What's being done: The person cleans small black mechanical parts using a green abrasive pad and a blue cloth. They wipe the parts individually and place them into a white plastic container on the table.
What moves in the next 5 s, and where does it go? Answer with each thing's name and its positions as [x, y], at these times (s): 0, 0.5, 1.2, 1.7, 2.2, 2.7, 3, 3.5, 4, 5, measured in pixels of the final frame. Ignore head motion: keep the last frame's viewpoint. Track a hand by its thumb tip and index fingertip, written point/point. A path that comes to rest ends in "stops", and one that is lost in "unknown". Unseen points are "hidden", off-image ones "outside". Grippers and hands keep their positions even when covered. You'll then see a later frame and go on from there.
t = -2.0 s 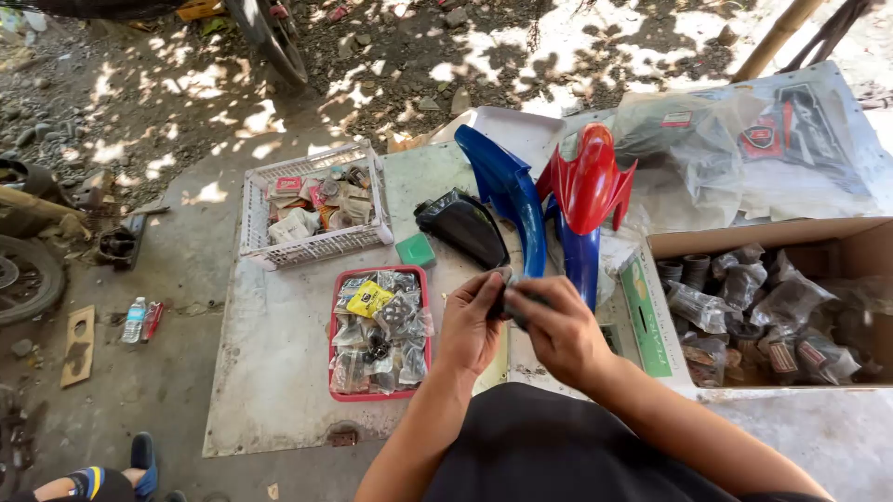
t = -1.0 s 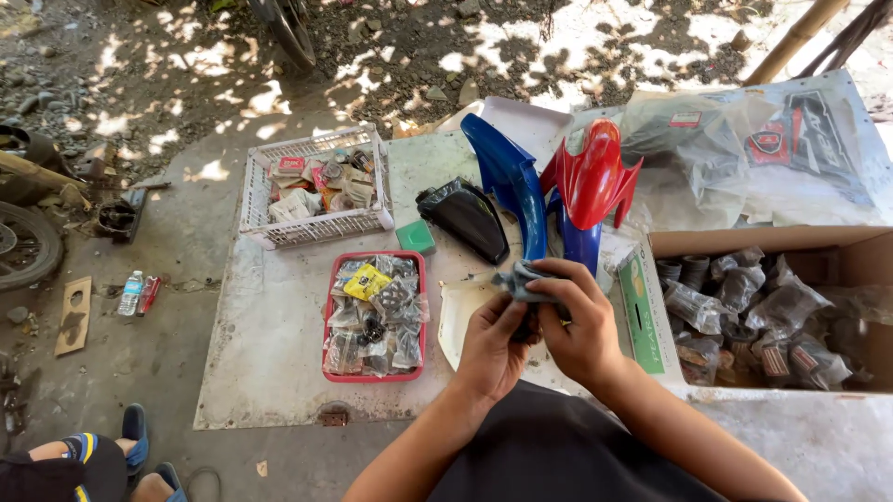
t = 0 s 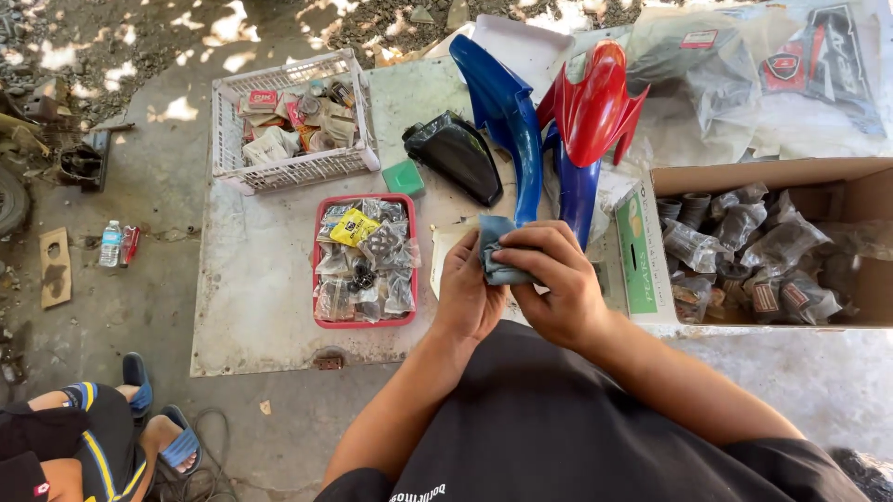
blue-grey cloth: [498, 251] [509, 239] [475, 247] [459, 252] [488, 241] [476, 252] [513, 230] [486, 252] [518, 242] [507, 255]
small black parts: [513, 273] [504, 271] [469, 270] [475, 271] [481, 272] [470, 275] [484, 269] [478, 280] [477, 270] [472, 262]
left hand: [484, 233]/[495, 233] [493, 238]/[503, 242] [458, 234]/[471, 234] [448, 233]/[462, 235] [468, 242]/[483, 248] [459, 235]/[476, 236] [480, 240]/[483, 234] [474, 245]/[483, 235] [500, 253]/[498, 238] [479, 261]/[478, 241]
right hand: [507, 256]/[492, 252] [516, 237]/[502, 229] [489, 249]/[470, 239] [473, 260]/[453, 257] [503, 235]/[478, 223] [487, 261]/[472, 243] [509, 233]/[511, 216] [494, 269]/[482, 248] [527, 248]/[520, 226] [518, 257]/[501, 237]

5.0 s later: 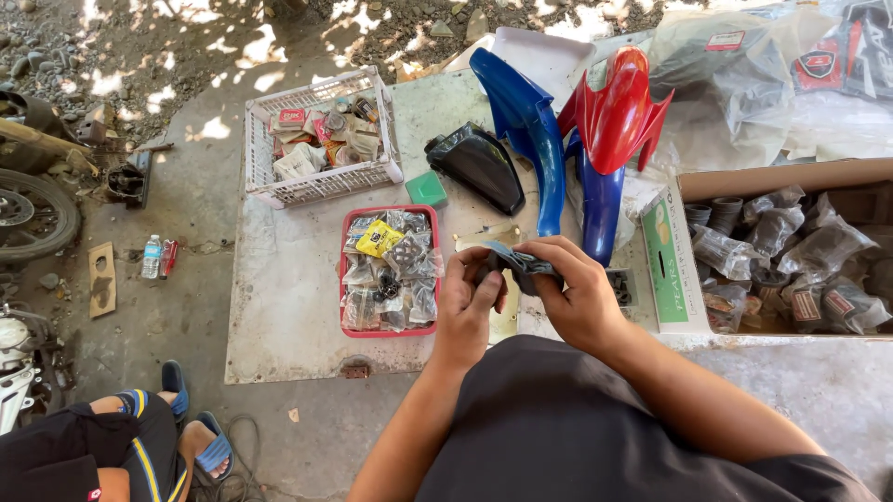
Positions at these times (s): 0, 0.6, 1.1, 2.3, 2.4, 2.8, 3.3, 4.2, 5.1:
blue-grey cloth: [522, 265] [499, 271] [504, 269] [522, 250] [525, 240] [523, 296] [614, 333] [579, 266] [523, 254]
small black parts: [487, 273] [483, 282] [486, 281] [486, 276] [491, 273] [495, 272] [596, 321] [546, 286] [509, 279]
left hand: [494, 272]/[492, 252] [483, 262]/[489, 256] [492, 267]/[490, 251] [485, 262]/[485, 245] [493, 265]/[491, 248] [496, 263]/[491, 250] [613, 303]/[610, 301] [551, 287]/[554, 270] [505, 254]/[512, 246]
right hand: [532, 266]/[515, 248] [530, 277]/[497, 264] [529, 273]/[501, 253] [551, 266]/[526, 236] [553, 253]/[528, 220] [552, 299]/[523, 286] [620, 304]/[615, 309] [580, 274]/[581, 260] [541, 272]/[525, 250]

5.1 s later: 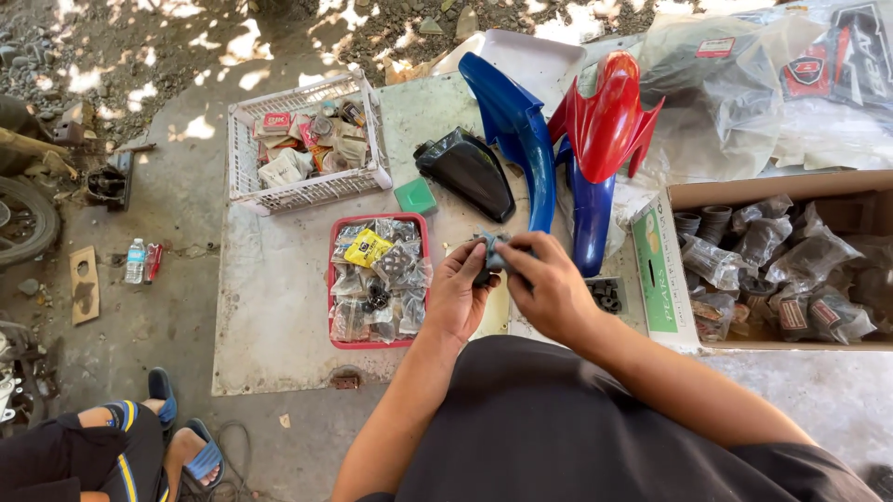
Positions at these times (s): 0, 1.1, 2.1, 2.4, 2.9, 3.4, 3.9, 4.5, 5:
blue-grey cloth: [493, 251] [493, 255] [514, 250] [515, 260] [506, 251] [507, 257] [503, 262] [508, 257] [511, 264]
small black parts: [483, 275] [484, 278] [506, 270] [501, 268] [503, 272] [507, 274] [508, 274] [509, 275] [490, 260]
left hand: [478, 250]/[485, 242] [477, 244]/[488, 239] [505, 265]/[501, 247] [498, 260]/[499, 244] [499, 262]/[499, 249] [499, 269]/[496, 259] [499, 267]/[500, 257] [504, 269]/[502, 260] [481, 253]/[484, 245]
right hand: [511, 269]/[495, 247] [508, 273]/[489, 259] [534, 253]/[514, 235] [528, 264]/[506, 245] [523, 266]/[503, 246] [527, 260]/[504, 239] [526, 273]/[497, 259] [533, 257]/[507, 239] [537, 280]/[505, 264]

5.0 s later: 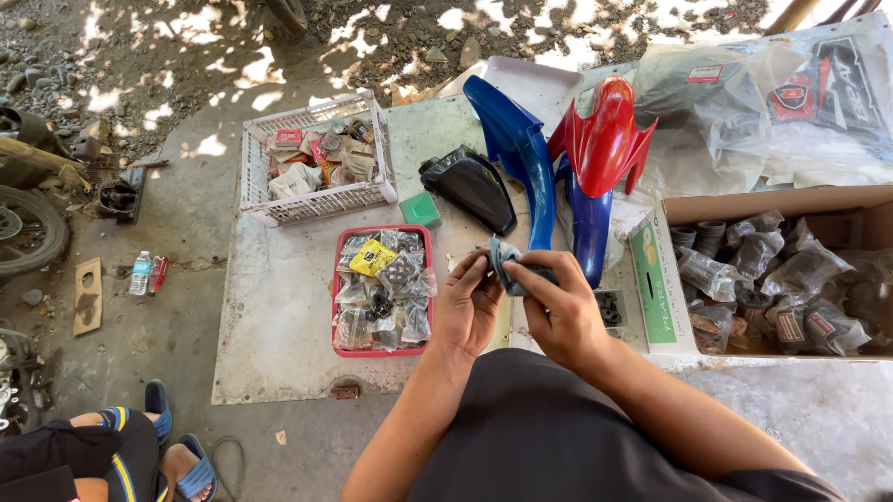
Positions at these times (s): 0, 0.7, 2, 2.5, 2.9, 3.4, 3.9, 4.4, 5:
blue-grey cloth: [508, 265] [495, 272] [623, 351] [628, 353] [595, 296] [501, 279] [493, 275] [505, 279] [503, 292]
small black parts: [487, 269] hidden [613, 333] [590, 329] [540, 299] [492, 296] [489, 294] [500, 298] [491, 296]
left hand: [479, 262]/[482, 255] [489, 276]/[492, 265] [619, 328]/[614, 323] [589, 310]/[590, 312] [542, 286]/[536, 283] [497, 284]/[493, 276] [489, 275]/[488, 266] [503, 284]/[497, 273] [477, 277]/[485, 274]
right hand: [533, 281]/[503, 264] [515, 281]/[485, 268] [635, 326]/[628, 326] [647, 324]/[632, 341] [599, 304]/[597, 273] [508, 290]/[498, 268] [512, 291]/[493, 266] [515, 290]/[501, 267] [518, 309]/[499, 283]

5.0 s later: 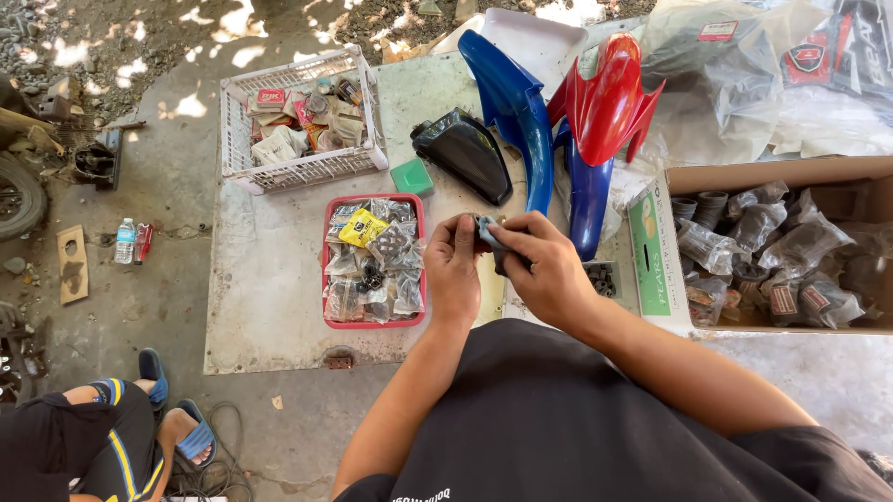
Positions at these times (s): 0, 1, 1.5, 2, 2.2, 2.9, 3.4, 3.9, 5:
blue-grey cloth: [491, 236] [513, 221] [506, 223] [509, 248] [523, 225] [506, 247] [510, 257] [522, 239] [565, 286]
small black parts: [480, 241] [512, 246] [513, 249] [492, 251] [516, 252] [488, 247] [487, 246] [508, 257] [538, 240]
left hand: [466, 222]/[474, 218] [508, 232]/[510, 226] [507, 237]/[513, 235] [479, 229]/[484, 223] [506, 240]/[506, 240] [479, 234]/[487, 221] [482, 232]/[473, 208] [511, 249]/[510, 229] [536, 235]/[537, 224]
right hand: [506, 252]/[487, 226] [531, 231]/[514, 207] [529, 240]/[514, 216] [521, 263]/[505, 244] [542, 238]/[527, 216] [519, 263]/[505, 241] [522, 266]/[504, 245] [528, 255]/[516, 233] [585, 280]/[562, 268]

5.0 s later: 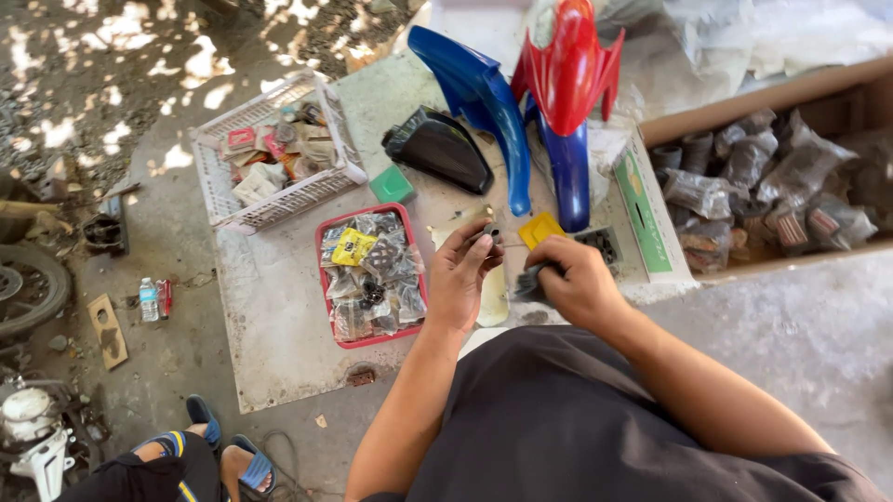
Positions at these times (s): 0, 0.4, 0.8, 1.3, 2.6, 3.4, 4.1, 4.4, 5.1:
blue-grey cloth: [530, 283] [583, 279] [580, 262] [529, 242] [571, 236] [568, 239] [567, 237] [563, 234] [525, 237]
small black parts: [493, 241] [567, 247] [574, 240] hidden hidden hidden hidden hidden hidden
yellow square lid: [541, 231] [541, 231] [541, 231] [541, 231] [560, 236] [559, 232] [548, 230] [543, 225] [504, 222]
small plastic container of black parts: [599, 247] [599, 247] [599, 247] [599, 247] [599, 247] [562, 221] [553, 213] [546, 208] [501, 208]
left hand: [488, 238]/[488, 223] [566, 241]/[568, 241] [576, 238]/[573, 241] [510, 235]/[494, 241] [553, 227]/[550, 231] [549, 218]/[545, 220] [542, 204]/[542, 206] [543, 196]/[536, 200] [507, 200]/[488, 196]
right hand: [550, 272]/[524, 265] [581, 244]/[581, 246] [585, 239]/[585, 242] [531, 222]/[529, 221] [575, 227]/[578, 219] [576, 223]/[579, 219] [558, 219]/[568, 220] [556, 217]/[569, 215] [519, 202]/[524, 206]

